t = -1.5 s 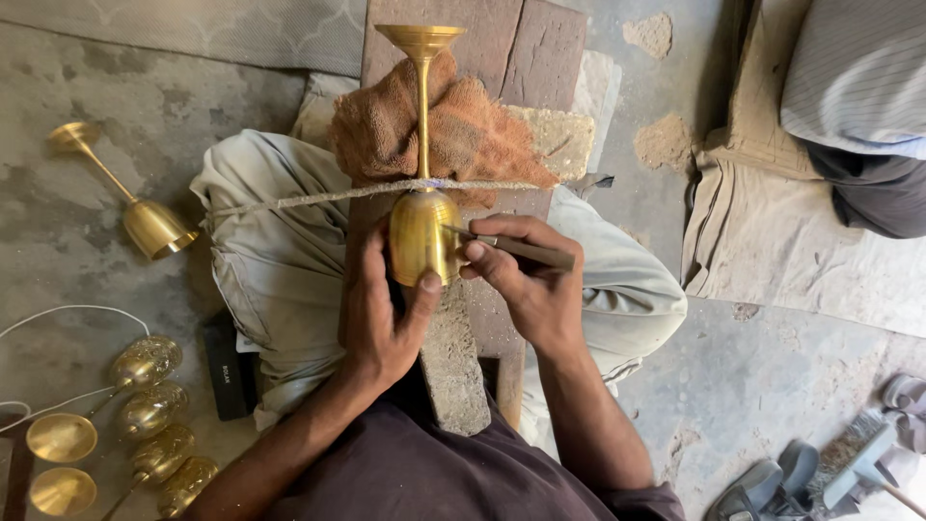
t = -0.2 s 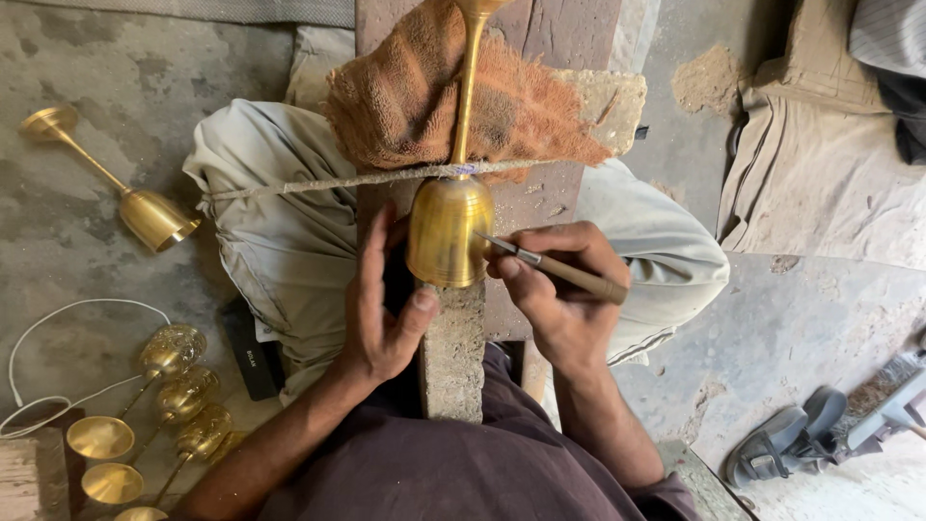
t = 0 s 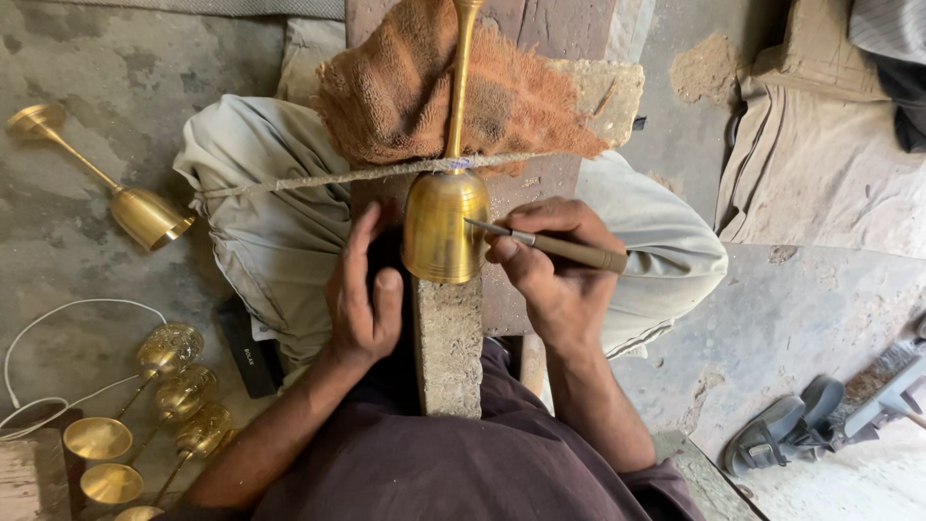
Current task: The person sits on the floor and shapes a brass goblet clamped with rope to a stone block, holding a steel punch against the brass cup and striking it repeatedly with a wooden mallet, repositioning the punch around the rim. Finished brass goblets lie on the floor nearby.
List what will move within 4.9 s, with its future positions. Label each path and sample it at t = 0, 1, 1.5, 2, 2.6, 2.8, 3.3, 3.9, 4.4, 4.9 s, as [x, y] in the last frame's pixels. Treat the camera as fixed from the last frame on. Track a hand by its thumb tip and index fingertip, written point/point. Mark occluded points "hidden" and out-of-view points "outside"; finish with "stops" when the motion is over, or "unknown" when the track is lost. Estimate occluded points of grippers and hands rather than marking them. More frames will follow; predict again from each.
steel punch: [547, 245] [541, 239] [539, 246] [535, 272] [542, 239] [534, 222] [513, 210] [516, 217] [525, 243] [528, 261]
left hand: [396, 273]/[367, 216] [388, 260]/[378, 205] [388, 259]/[378, 206] [388, 258]/[378, 207] [380, 265]/[369, 212] [378, 270]/[367, 216] [372, 270]/[354, 216] [370, 265]/[354, 212] stops
right hand: [505, 241]/[518, 220] [489, 230]/[502, 224] [497, 235]/[500, 229] [485, 264]/[493, 255] [506, 239]/[514, 228] [495, 222]/[507, 215] [479, 211]/[492, 199] [477, 222]/[495, 211] [482, 242]/[499, 235] [481, 255]/[497, 250]

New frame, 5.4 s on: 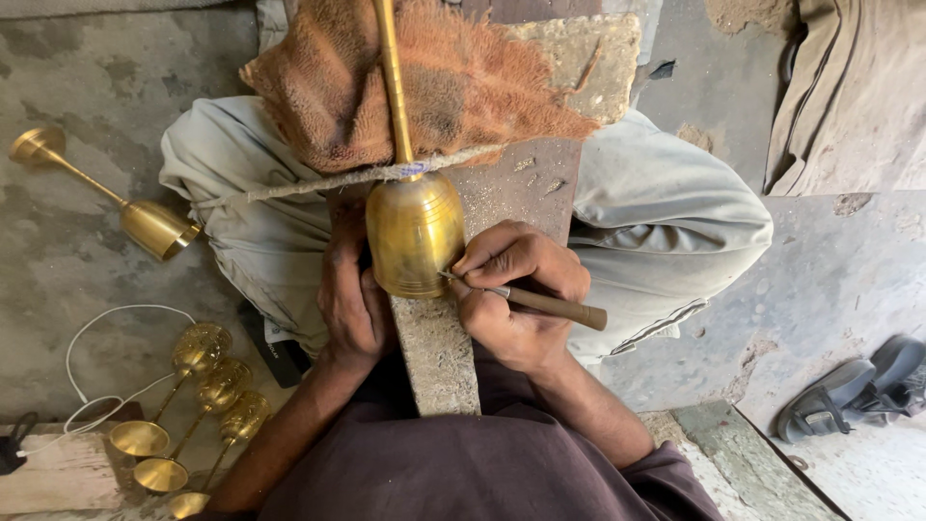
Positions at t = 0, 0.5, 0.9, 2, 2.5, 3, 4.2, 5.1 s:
steel punch: [525, 298] [541, 267] [513, 252] [460, 276] [481, 283] [498, 282] [646, 342] [431, 90]
left hand: [371, 269]/[354, 213] [378, 256]/[366, 206] [390, 260]/[367, 207] [386, 271]/[370, 216] [384, 271]/[367, 217] [383, 270]/[365, 216] [402, 310]/[363, 266] [501, 147]/[429, 99]
right hand: [466, 284]/[484, 279] [484, 262]/[494, 250] [473, 246]/[481, 216] [420, 253]/[443, 242] [441, 265]/[450, 255] [457, 264]/[463, 269] [591, 343]/[597, 325] [565, 319]/[591, 258]

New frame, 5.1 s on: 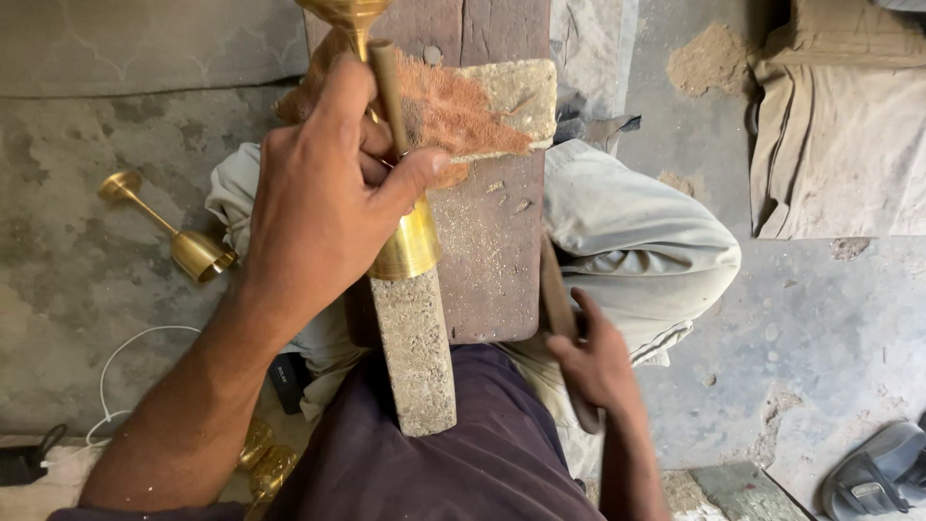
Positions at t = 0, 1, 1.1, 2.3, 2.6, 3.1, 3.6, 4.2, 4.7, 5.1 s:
steel punch: [391, 110] [438, 124] [445, 128] [466, 153] [472, 157] [489, 184] [487, 204] [486, 216] [363, 184] [387, 188]
wooden mallet stick: [566, 327] [618, 51] [648, 55] [660, 107] [631, 118] [597, 189] [615, 227] [652, 250] [697, 196] [778, 127]
left hand: [445, 151]/[390, 117] [448, 165]/[425, 136] [454, 169]/[428, 139] [468, 190]/[450, 150] [466, 203]/[453, 163] [467, 208]/[466, 183] [469, 230]/[471, 199] [454, 237]/[480, 221] [403, 219]/[369, 177] [417, 224]/[385, 178]
right hand: [552, 343]/[578, 289] [647, 100]/[638, 29] [650, 118]/[633, 53] [635, 189]/[637, 138] [646, 198]/[650, 150] [625, 242]/[638, 197] [621, 275]/[639, 231] [598, 309]/[631, 268] [631, 269]/[669, 232] [653, 205]/[757, 113]

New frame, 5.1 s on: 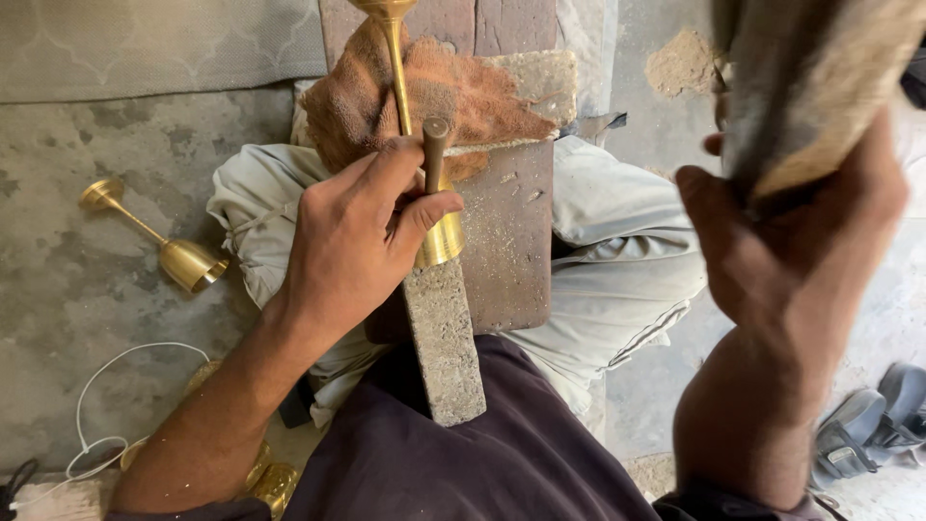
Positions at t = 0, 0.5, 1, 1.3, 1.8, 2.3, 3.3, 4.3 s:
steel punch: [434, 171] [484, 181] [490, 217] [487, 228] [482, 234] [442, 238] [400, 122] [463, 115]
wooden mallet stick: [810, 94] [718, 116] [684, 217] [635, 247] [720, 248] [695, 255] [698, 74] [611, 75]
left hand: [463, 205]/[432, 162] [478, 214]/[484, 170] [470, 234]/[491, 205] [462, 235]/[500, 211] [454, 243]/[494, 223] [434, 263]/[460, 220] [435, 157]/[405, 111] [478, 165]/[446, 113]
right hand: [696, 171]/[792, 83] [649, 224]/[680, 178] [627, 260]/[664, 224] [627, 277]/[653, 250] [621, 272]/[664, 253] [637, 267]/[645, 245] [676, 171]/[719, 105] [657, 104]/[631, 37]

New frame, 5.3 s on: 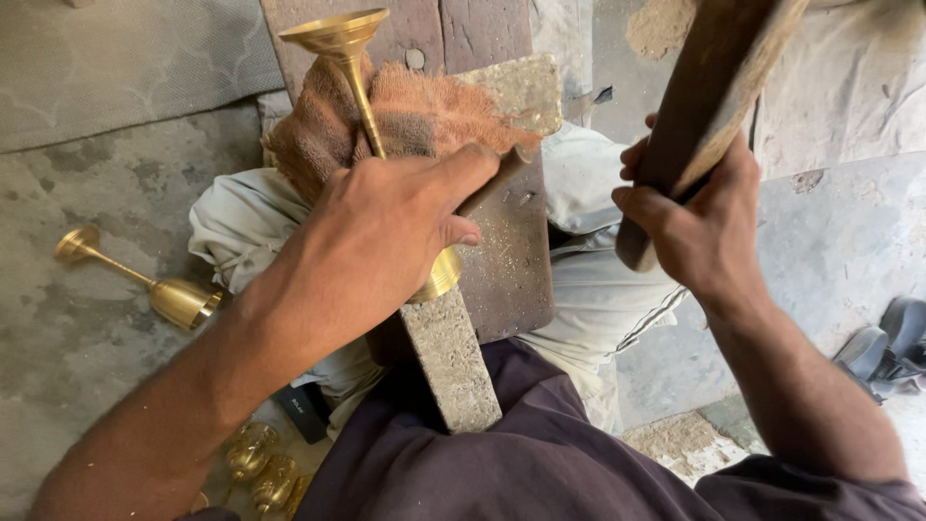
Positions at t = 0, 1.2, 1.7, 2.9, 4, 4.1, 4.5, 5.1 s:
steel punch: [485, 191] [396, 212] [429, 220] [465, 250] [432, 256] [433, 257] [390, 265] [280, 307]
wooden mallet stick: [705, 116] [708, 195] [677, 92] [768, 202] [613, 245] [756, 192] [575, 275] [400, 172]
plain brass goblet: [438, 269] [438, 269] [438, 269] [438, 269] [438, 269] [438, 269] [438, 269] [392, 222]
left hand: [465, 215]/[477, 186] [435, 247]/[400, 197] [449, 256]/[431, 204] [450, 268]/[478, 232] [425, 268]/[450, 243] [420, 265]/[444, 238] [407, 265]/[411, 246] [326, 301]/[282, 285]
right hand: [629, 192]/[649, 139] [662, 238]/[706, 203] [720, 172]/[720, 104] [634, 265]/[683, 221] [643, 272]/[656, 224] [625, 264]/[661, 221] [603, 247]/[597, 225] [396, 258]/[452, 199]

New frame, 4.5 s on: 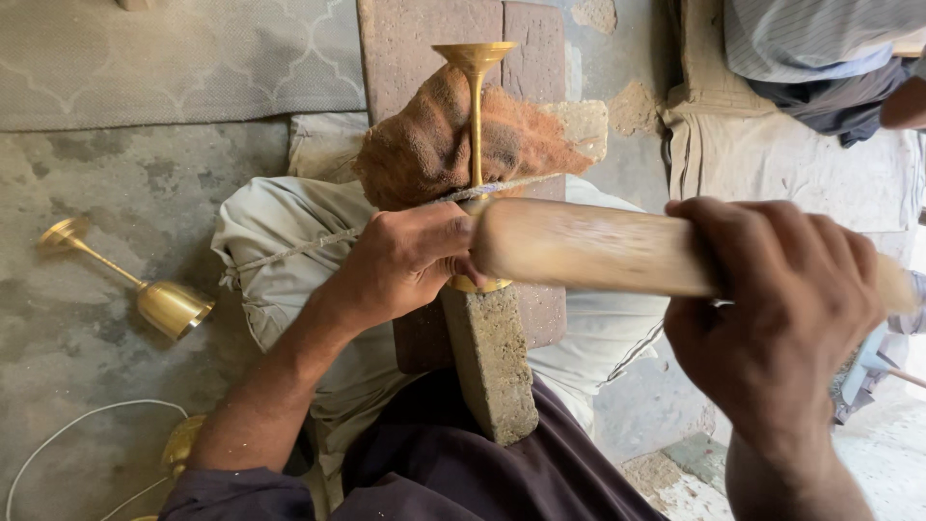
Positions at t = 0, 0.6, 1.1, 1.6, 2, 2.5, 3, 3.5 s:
steel punch: [472, 258] [356, 293] [389, 255] [374, 181] [381, 194] [421, 155] [423, 161] [423, 163]
wooden mallet stick: [666, 253] [479, 182] [547, 199] [676, 226] [668, 272] [712, 34] [537, 21] [517, 28]
plain brass goblet: [476, 195] [474, 221] [471, 211] stops
left hand: [479, 261]/[503, 237] [399, 291]/[361, 272] [422, 258]/[399, 240] [412, 189]/[373, 161] [417, 205]/[388, 187] [448, 182]/[429, 150] [449, 182]/[430, 161] [456, 186]/[433, 157]
right hand: [687, 233]/[694, 210] [469, 255]/[514, 212] [532, 249]/[530, 230] [637, 255]/[642, 246] [632, 285]/[650, 271] [677, 151]/[732, 80] [621, 5]/outside [626, 15]/outside

